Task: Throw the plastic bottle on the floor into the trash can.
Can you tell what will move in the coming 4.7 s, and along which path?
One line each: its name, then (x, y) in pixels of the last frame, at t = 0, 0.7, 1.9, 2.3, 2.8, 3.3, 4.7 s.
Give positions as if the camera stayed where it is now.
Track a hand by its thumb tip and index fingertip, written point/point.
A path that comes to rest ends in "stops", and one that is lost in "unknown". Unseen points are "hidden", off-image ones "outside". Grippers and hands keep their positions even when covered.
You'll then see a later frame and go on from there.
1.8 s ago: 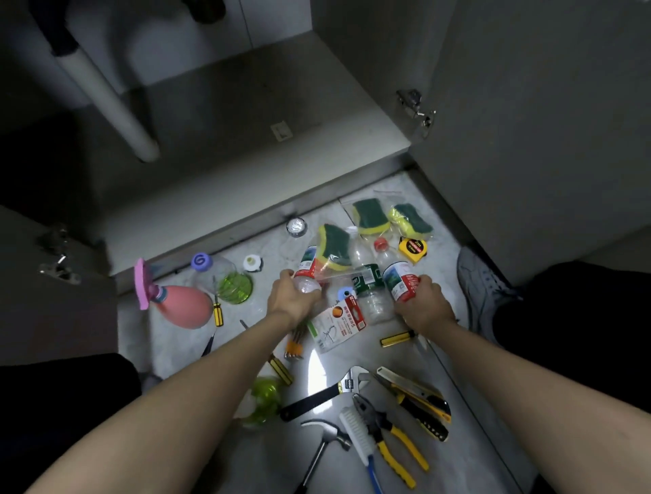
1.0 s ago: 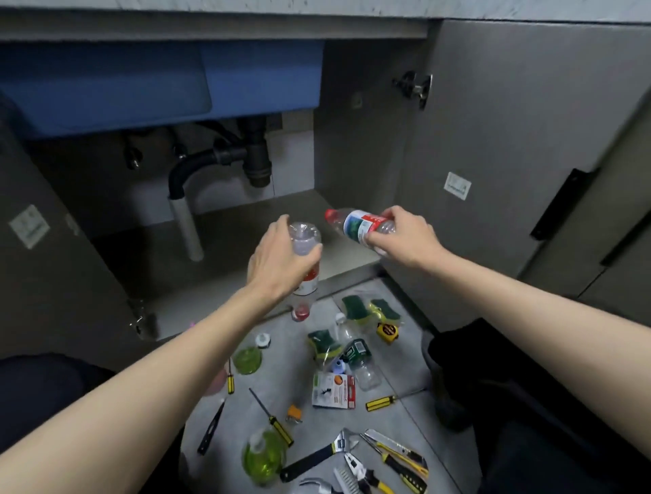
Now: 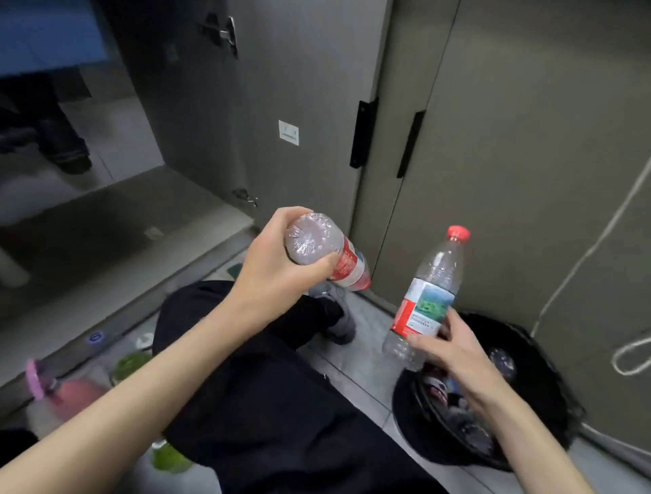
clear bottle with red label: (332, 255) (471, 376) hidden hidden hidden hidden hidden
clear bottle with red label: (428, 300) (475, 364) hidden hidden hidden hidden hidden
clear bottle with green label: (250, 314) (250, 314) (250, 314) (250, 314) (246, 325) (255, 315) (189, 270)
red and white packaging card: (236, 356) (236, 356) (236, 356) (236, 356) (241, 363) (228, 357) (216, 384)
left hand: (337, 258)/(319, 219) (448, 385)/(445, 352) (174, 328)/(169, 335) (207, 365)/(205, 368) (228, 369)/(221, 367) (215, 370)/(216, 369) (158, 299)/(145, 270)
right hand: (408, 343)/(415, 310) (472, 380)/(504, 341) (231, 288)/(238, 284) (258, 329)/(274, 316) (247, 349)/(265, 338) (259, 320)/(276, 307) (208, 282)/(192, 257)

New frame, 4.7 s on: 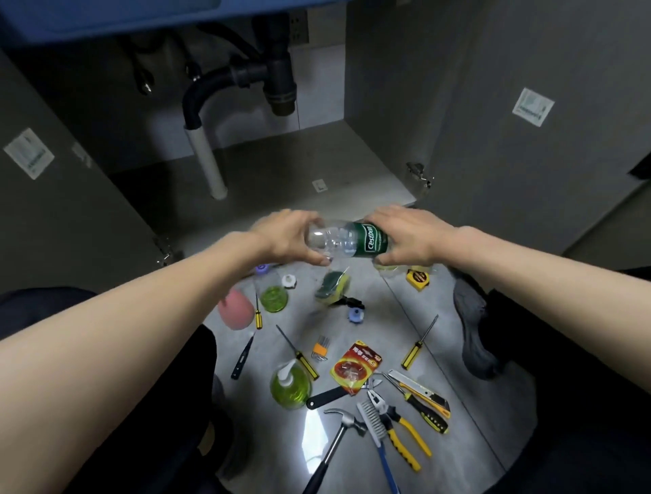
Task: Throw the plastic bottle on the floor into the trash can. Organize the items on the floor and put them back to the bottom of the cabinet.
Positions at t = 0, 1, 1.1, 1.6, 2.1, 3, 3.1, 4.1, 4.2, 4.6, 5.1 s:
clear bottle with green label: (358, 239) (401, 296) (398, 288) (368, 154) (650, 261) outside outside hidden hidden hidden hidden
red and white packaging card: (356, 368) (366, 348) (363, 337) (346, 217) (490, 190) outside outside outside outside hidden hidden
left hand: (330, 261)/(323, 226) (364, 377)/(357, 348) (363, 351)/(354, 338) (333, 230)/(343, 221) (476, 196)/(489, 176) outside outside (605, 311)/(580, 305) (552, 245)/(528, 244) (329, 231)/(314, 235) (300, 373)/(284, 359)
right hand: (376, 260)/(367, 227) (408, 320)/(423, 315) (405, 310)/(421, 304) (369, 162)/(382, 163) outside/(622, 291) outside unknown

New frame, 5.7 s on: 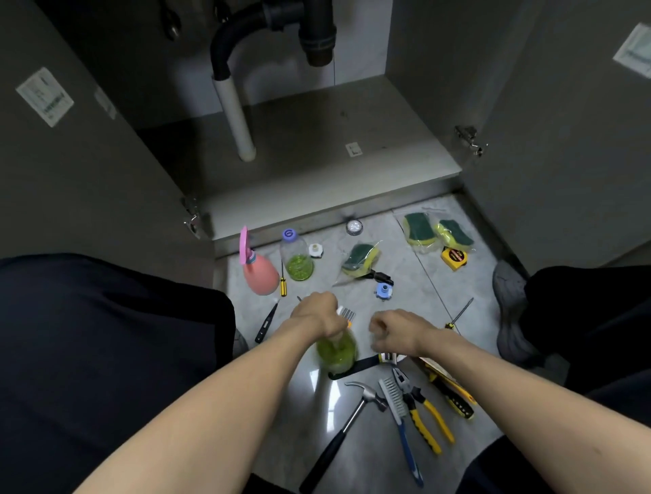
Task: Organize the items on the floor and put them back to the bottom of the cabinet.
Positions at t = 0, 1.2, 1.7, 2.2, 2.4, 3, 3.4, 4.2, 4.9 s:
green soap pump bottle: (336, 349) (320, 237) (332, 246) (342, 242) (325, 253) (340, 273) stops
purple-capped bottle of green liquid: (296, 256) (295, 248) (296, 249) (294, 251) (294, 251) (294, 251) (294, 251) (290, 246) (297, 226)
pink spray bottle: (258, 270) (258, 270) (258, 270) (258, 270) (258, 270) (258, 270) (258, 270) (250, 261) (228, 240)
small yellow screwdriver: (283, 284) (283, 284) (283, 284) (283, 284) (283, 284) (280, 282) (283, 306) (283, 287) (283, 287)
left hand: (338, 322)/(328, 321) (297, 240)/(287, 236) (297, 241)/(289, 236) (294, 259)/(276, 244) (287, 291)/(284, 284) (292, 301)/(287, 297) (301, 328)/(299, 323) (236, 242)/(231, 244) (231, 234)/(213, 210)
right hand: (374, 348)/(373, 333) (314, 248)/(322, 222) (328, 258)/(334, 235) (334, 247)/(349, 234) (317, 261)/(332, 248) (336, 288)/(343, 274) (316, 250)/(327, 232) (281, 234)/(280, 226) (290, 212)/(289, 202)

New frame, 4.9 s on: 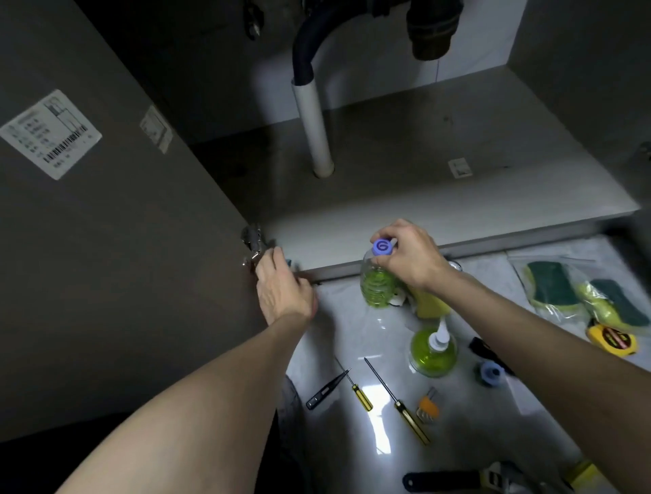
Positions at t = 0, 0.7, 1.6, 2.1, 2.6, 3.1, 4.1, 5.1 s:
green soap pump bottle: (434, 349) (445, 355) (332, 295) (334, 287) stops
purple-capped bottle of green liquid: (379, 275) (480, 278) (377, 274) (363, 287) stops
pink spray bottle: (292, 280) (291, 297) stops
bagged green and yellow sponge: (428, 303) (428, 303) (428, 303) (428, 303) (428, 303) (433, 292) (462, 381) (456, 384)
bagged green and yellow sponge: (552, 285) (552, 285) (552, 285) (552, 285) (552, 285) (552, 285) (552, 285) (534, 277)
bagged green and yellow sponge: (614, 303) (614, 303) (614, 303) (614, 303) (614, 303) (614, 303) (614, 303) (596, 267)
small blue round fitting: (491, 374) (491, 374) (491, 374) (491, 374) (491, 374) (491, 374) (504, 411) (507, 419)
left hand: (295, 280)/(278, 248) (446, 344)/(444, 320) (315, 270)/(317, 269) (323, 280)/(324, 262) (343, 292)/(339, 292) (431, 337)/(438, 309) (448, 332)/(447, 345) (538, 296)/(544, 277)
right hand: (372, 259)/(372, 245) (485, 257)/(493, 245) (374, 256)/(376, 241) (354, 276)/(350, 257) (439, 300)/(428, 293) (519, 375)/(517, 354) (506, 413)/(515, 411) (589, 274)/(602, 267)

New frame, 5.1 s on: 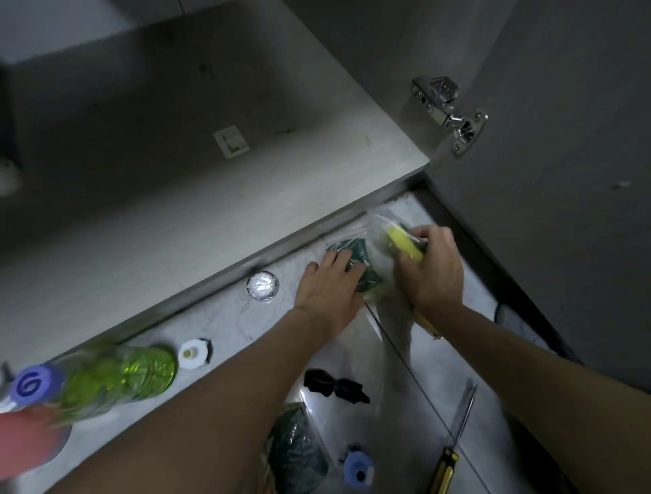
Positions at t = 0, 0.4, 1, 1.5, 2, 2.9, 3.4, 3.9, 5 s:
bagged green and yellow sponge: (297, 448) (297, 448) (277, 445) (332, 278) (361, 267) stops
bagged green and yellow sponge: (356, 263) (341, 269) (340, 276) stops
bagged green and yellow sponge: (405, 241) (375, 239) (401, 247) stops
small round silver and yellow tin: (262, 285) (262, 285) (262, 285) (262, 285) (262, 285) (280, 374) (292, 374) stops
small white round fitting: (194, 353) (194, 353) hidden hidden hidden hidden (230, 391) (226, 332) (236, 345)
small blue round fitting: (357, 469) (357, 469) (357, 469) (357, 469) (357, 469) (357, 469) (357, 469) (335, 433) (263, 328)
small black cord bundle: (336, 386) (336, 386) (336, 386) (336, 386) (336, 386) (336, 386) (336, 386) (336, 386) (350, 375)
left hand: (361, 290)/(363, 263) (332, 293)/(337, 276) (208, 387)/(212, 350) (197, 373)/(214, 332) (203, 340)/(219, 328) (216, 377)/(225, 346) (230, 406)/(229, 377) (232, 343)/(228, 329) (239, 368)/(235, 328)
right hand: (402, 249)/(411, 237) (367, 246)/(376, 254) outside/(280, 410) (326, 298)/(339, 248) (290, 312)/(275, 294) (271, 361)/(275, 363) (318, 449)/(331, 420) (329, 450)/(325, 418) (353, 387)/(358, 388)

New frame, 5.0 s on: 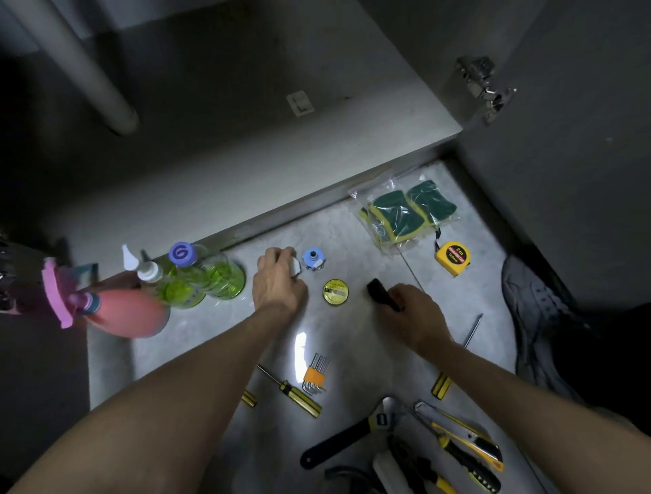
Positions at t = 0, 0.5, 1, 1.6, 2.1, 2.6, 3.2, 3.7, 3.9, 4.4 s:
small black cord bundle: (382, 294) (336, 247) (336, 253) stops
claw hammer with black handle: outside outside outside outside outside (280, 467) (282, 462) (282, 462) (282, 462) (280, 475)
blue and white scrub brush: (393, 476) (393, 476) (393, 476) (393, 476) (398, 483) (389, 380) (363, 262) (364, 260) (371, 249) (374, 260)
left hand: (297, 282)/(293, 253) (289, 280)/(283, 250) (298, 315)/(301, 313) outside outside outside (296, 484)/(287, 491) (296, 486)/(288, 492) (295, 488)/outside (289, 493)/outside
right hand: (384, 303)/(388, 304) (333, 257)/(344, 251) (369, 381)/(376, 383) (399, 490)/(415, 482) outside/(408, 466) (377, 398)/(400, 383) (383, 309)/(392, 306) (373, 297)/(384, 290) (383, 282)/(392, 275) (381, 350)/(386, 351)

